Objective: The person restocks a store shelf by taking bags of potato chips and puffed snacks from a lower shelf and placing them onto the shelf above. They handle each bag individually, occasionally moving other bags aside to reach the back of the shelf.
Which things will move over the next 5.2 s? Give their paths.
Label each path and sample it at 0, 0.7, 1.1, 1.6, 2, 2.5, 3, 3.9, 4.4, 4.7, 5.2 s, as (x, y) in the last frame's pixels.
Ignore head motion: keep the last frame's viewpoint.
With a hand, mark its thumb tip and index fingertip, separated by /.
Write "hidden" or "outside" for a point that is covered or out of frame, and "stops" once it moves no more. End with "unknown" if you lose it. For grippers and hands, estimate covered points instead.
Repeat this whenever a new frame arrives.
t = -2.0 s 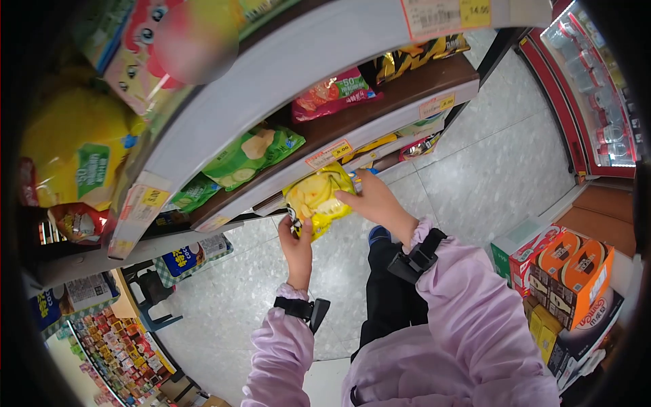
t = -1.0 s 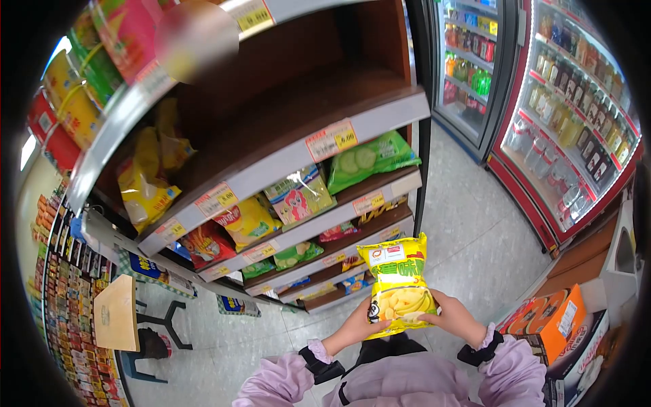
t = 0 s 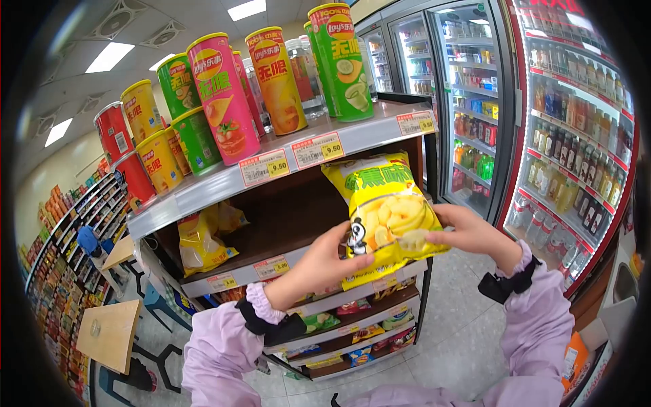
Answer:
yellow banana puff snack bag with panda: (388, 216) (384, 180) (384, 181) (378, 178) (380, 180) (378, 186) stops
left hand: (373, 259)/(364, 229) (372, 205)/(355, 173) (374, 209)/(363, 180) (372, 213)/(363, 189) (371, 214)/(356, 187) (346, 236)/(342, 216) (337, 289)/(342, 281) (308, 350)/(312, 347) (307, 365)/(309, 361) (300, 358)/(294, 351) (301, 348)/(294, 342)
right hand: (426, 238)/(420, 217) (408, 190)/(404, 166) (413, 193)/(405, 172) (415, 191)/(414, 171) (423, 198)/(423, 176) (413, 230)/(408, 206) (384, 296)/(374, 275) (323, 351)/(319, 342) (325, 360)/(325, 356) (322, 357)/(324, 350) (309, 349)/(314, 338)

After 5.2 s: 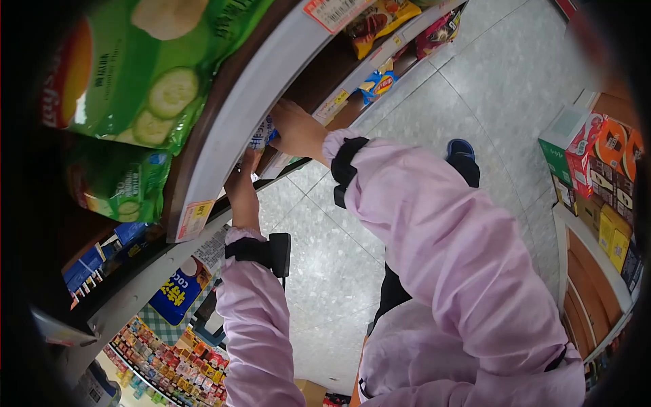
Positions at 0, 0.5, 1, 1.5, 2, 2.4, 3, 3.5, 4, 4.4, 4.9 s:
white and blue steak-flavor snack bag: (262, 133) (267, 132) (317, 142) (436, 191) hidden hidden hidden hidden hidden hidden hidden
left hand: (251, 149)/(234, 143) (253, 151)/(235, 145) (341, 183)/(319, 165) (467, 296)/(433, 235) unknown
right hand: (272, 136)/(263, 102) (272, 145)/(272, 109) (363, 172)/(358, 109) (546, 290)/(571, 184) unknown

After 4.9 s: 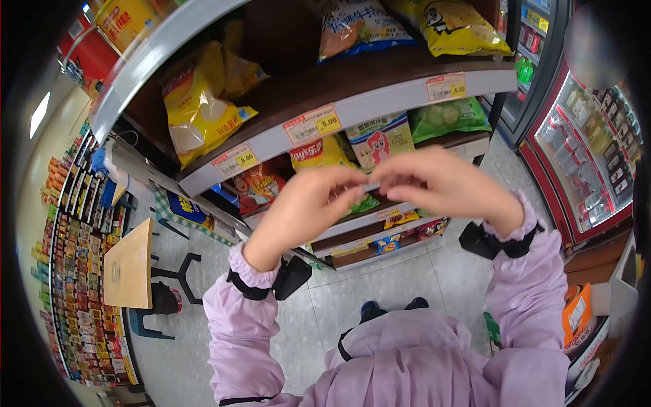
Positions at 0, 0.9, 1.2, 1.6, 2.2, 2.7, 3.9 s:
left hand: (359, 192)/(362, 182) (336, 251)/(336, 242) (327, 237)/(324, 229) (327, 218)/(322, 211) (314, 220)/(309, 216) (328, 233)/(323, 230) (395, 297)/(385, 272)
right hand: (393, 194)/(376, 180) (365, 246)/(363, 235) (363, 239)/(361, 230) (353, 225)/(352, 216) (329, 213)/(329, 206) (344, 234)/(350, 223) (433, 284)/(433, 259)

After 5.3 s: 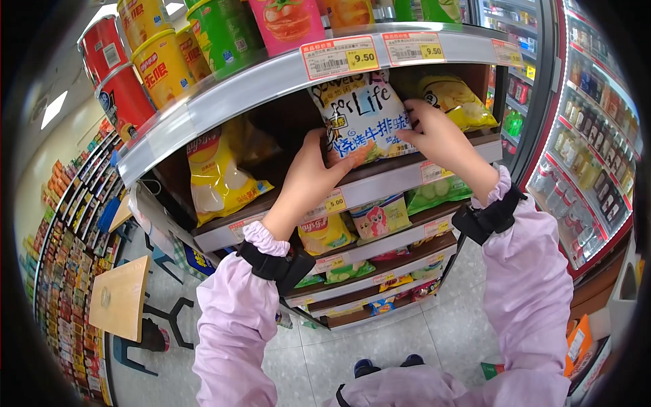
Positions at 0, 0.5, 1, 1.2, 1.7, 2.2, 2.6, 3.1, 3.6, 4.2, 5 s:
yellow and black Lay's chip bag: (221, 175) (221, 175) (222, 154) (223, 155) (252, 170) (287, 235) (336, 283) (374, 316) (377, 314) (349, 292) hidden
left hand: (352, 160)/(327, 134) (265, 167)/(243, 138) (216, 178)/(191, 163) (216, 178)/(195, 160) (219, 195)/(202, 167) (263, 275)/(229, 221) (319, 323)/(293, 281) (361, 341)/(352, 310) (370, 323)/(363, 301) (326, 284)/(323, 276) (308, 279)/(303, 272)
right hand: (399, 134)/(406, 112) (363, 169)/(359, 122) (223, 191)/(244, 171) (226, 188)/(245, 168) (260, 194)/(279, 159) (312, 290)/(321, 245) (350, 328)/(359, 286) (384, 345)/(389, 317) (387, 327)/(390, 313) (362, 285)/(365, 279) (358, 267)/(358, 263)

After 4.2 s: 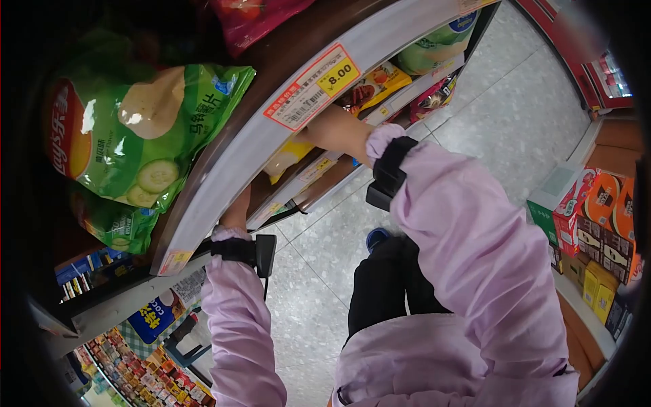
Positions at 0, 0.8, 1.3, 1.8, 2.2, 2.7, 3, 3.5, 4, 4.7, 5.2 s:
left hand: (241, 163)/(230, 151) (216, 169)/(206, 162) (249, 151)/(234, 143) (279, 201)/(270, 183) (274, 294)/(282, 253) unknown
right hand: (293, 136)/(293, 118) (270, 100)/(266, 92) (299, 132)/(285, 113) (346, 181)/(338, 160) (348, 316)/(320, 277) unknown

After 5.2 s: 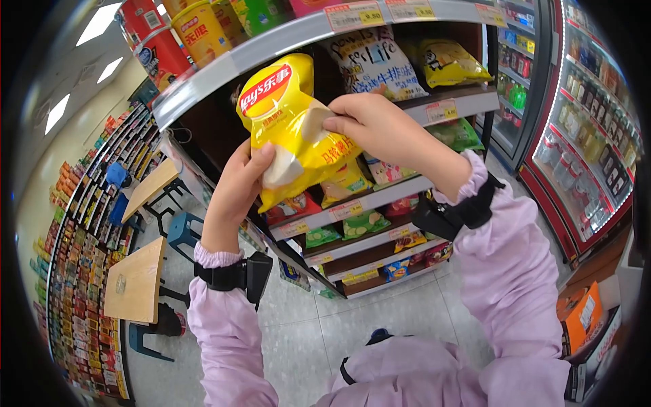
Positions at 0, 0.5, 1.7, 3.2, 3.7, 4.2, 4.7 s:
yellow and black Lay's chip bag: (293, 130) (372, 193) (400, 266) hidden (378, 250) (378, 250) hidden
left hand: (269, 139)/(278, 136) (372, 226)/(352, 190) (397, 285)/(391, 274) (369, 272)/(364, 265) (376, 288)/(378, 280) (346, 256)/(346, 243) (280, 198)/(260, 187)
right hand: (327, 124)/(332, 123) (416, 226)/(413, 204) (411, 283)/(413, 273) (389, 266)/(390, 258) (392, 282)/(389, 273) (378, 274)/(372, 261) (294, 203)/(299, 179)

